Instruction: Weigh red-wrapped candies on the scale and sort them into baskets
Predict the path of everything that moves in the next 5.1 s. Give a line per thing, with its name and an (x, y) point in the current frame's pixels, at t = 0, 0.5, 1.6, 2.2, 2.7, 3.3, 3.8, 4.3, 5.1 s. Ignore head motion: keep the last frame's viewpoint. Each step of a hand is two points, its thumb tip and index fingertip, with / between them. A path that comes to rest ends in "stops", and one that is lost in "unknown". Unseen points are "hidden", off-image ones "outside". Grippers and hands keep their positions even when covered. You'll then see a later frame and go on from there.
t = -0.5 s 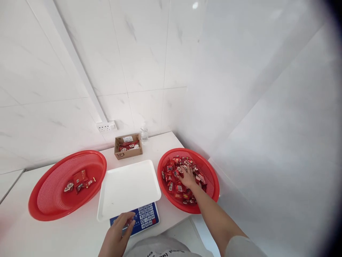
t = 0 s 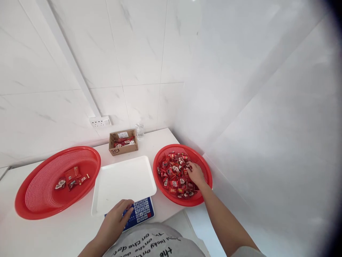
red candy packet with black and white print: hidden hidden hidden hidden hidden (131, 180) (130, 183) (124, 186) (117, 188)
left hand: (131, 207)/(134, 205) (131, 203)/(134, 201) (127, 198)/(130, 196) (125, 203)/(129, 200) (127, 203)/(131, 200) (128, 190)/(129, 177) (128, 197)/(132, 182) (121, 193)/(127, 185) (119, 185)/(120, 182)
right hand: (187, 168)/(188, 163) (180, 180)/(177, 176) (173, 176)/(174, 176) (164, 172)/(163, 168) (166, 169)/(166, 169) (159, 166)/(161, 159) (159, 166)/(162, 161) unknown

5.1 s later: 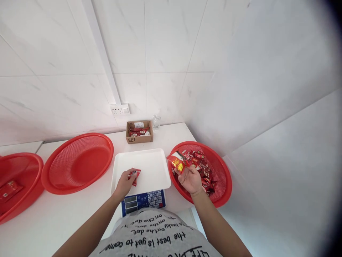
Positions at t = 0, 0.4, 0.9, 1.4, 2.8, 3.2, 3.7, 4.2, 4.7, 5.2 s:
large red and yellow snack packet: (177, 163) (152, 166) (151, 166) (191, 157) (198, 163) stops
left hand: (136, 173)/(137, 170) (134, 174)/(133, 171) (133, 173)/(132, 167) (133, 176)/(134, 172) (134, 176)/(137, 172) (134, 176)/(137, 173) (135, 179)/(136, 174) (132, 184)/(132, 174) stops
right hand: (186, 166)/(180, 164) (185, 162)/(181, 160) (157, 171)/(149, 165) (190, 163)/(190, 157) (207, 167)/(208, 167) (207, 167)/(207, 166) (181, 170)/(181, 172) (194, 164)/(195, 160) (181, 184)/(185, 172) (199, 167)/(197, 169)

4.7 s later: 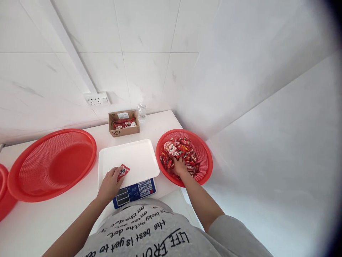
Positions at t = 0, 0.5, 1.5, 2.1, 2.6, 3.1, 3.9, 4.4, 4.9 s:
long red stick candy: hidden hidden (161, 156) (155, 163) (139, 162) (135, 162) stops
left hand: (122, 176)/(122, 168) (121, 176)/(122, 167) (122, 177)/(123, 169) (121, 175)/(121, 165) (131, 183)/(132, 169) (134, 183)/(136, 168) (130, 183)/(130, 171) (125, 185)/(125, 174) (124, 184)/(125, 173)
right hand: (169, 170)/(173, 159) (184, 153)/(183, 154) (158, 158)/(160, 156) (153, 167)/(153, 162) (144, 173)/(140, 162) (143, 173)/(137, 165) (173, 170)/(179, 159) (172, 169)/(175, 161) (182, 152)/(184, 152)

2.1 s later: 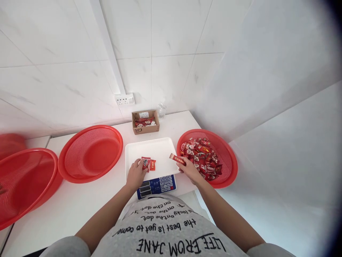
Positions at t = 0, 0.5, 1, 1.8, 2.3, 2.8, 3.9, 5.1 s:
long red stick candy: (178, 159) (162, 158) (158, 158) stops
left hand: (146, 168)/(145, 160) (154, 176)/(155, 164) (158, 177)/(159, 163) (154, 176)/(153, 165) (150, 178)/(149, 167) (149, 177)/(149, 167) (149, 177)/(148, 168) (160, 170)/(158, 169)
right hand: (176, 163)/(176, 159) (167, 168)/(163, 158) (166, 168)/(160, 160) (193, 170)/(199, 159) (192, 168)/(195, 161) (205, 151)/(206, 151) (201, 172)/(202, 168) (161, 169)/(160, 169)

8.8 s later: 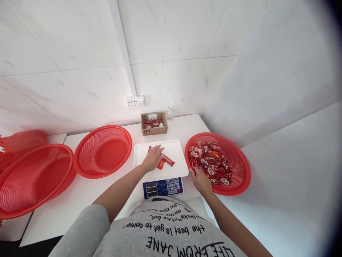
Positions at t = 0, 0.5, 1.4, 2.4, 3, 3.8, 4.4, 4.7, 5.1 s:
small orange-red candy: (161, 163) (162, 164) (167, 162) (167, 162) (172, 158) (116, 156) (115, 151) stops
long red stick candy: (168, 160) (168, 160) (162, 153) (119, 141) (121, 138) stops
white and red patterned packet: (152, 149) (152, 152) hidden hidden (112, 161) stops
small red and gold candy: hidden hidden (156, 161) hidden (119, 150) stops
left hand: (163, 156)/(164, 149) (162, 159)/(156, 151) (160, 168)/(159, 150) (123, 143)/(119, 142) (167, 164)/(172, 161) (119, 158)/(117, 153) (139, 159)/(140, 156) (145, 160)/(146, 157) (151, 160)/(152, 158)

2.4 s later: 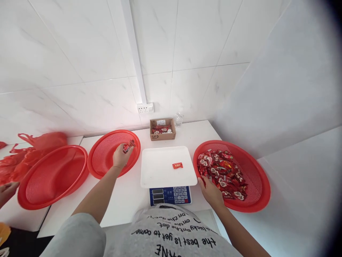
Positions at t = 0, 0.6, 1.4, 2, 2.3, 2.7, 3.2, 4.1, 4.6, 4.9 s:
small orange-red candy: (177, 166) (180, 165) (125, 160) (125, 154) stops
dark red candy packet: hidden hidden hidden hidden hidden hidden (191, 160) (169, 166) (165, 161) (165, 161)
red candy packet with white label: hidden hidden hidden hidden hidden hidden hidden (184, 170) (174, 167) (174, 167)
small orange candy: hidden hidden hidden hidden hidden hidden (200, 169) (172, 177) stops
left hand: (133, 147)/(129, 146) (175, 171)/(180, 168) (128, 161)/(127, 156) (147, 163)/(148, 161) (153, 165)/(154, 163) (159, 165)/(160, 164) (163, 169)/(165, 166) (164, 174)/(164, 164) (165, 172)/(164, 162) (168, 178)/(167, 167)

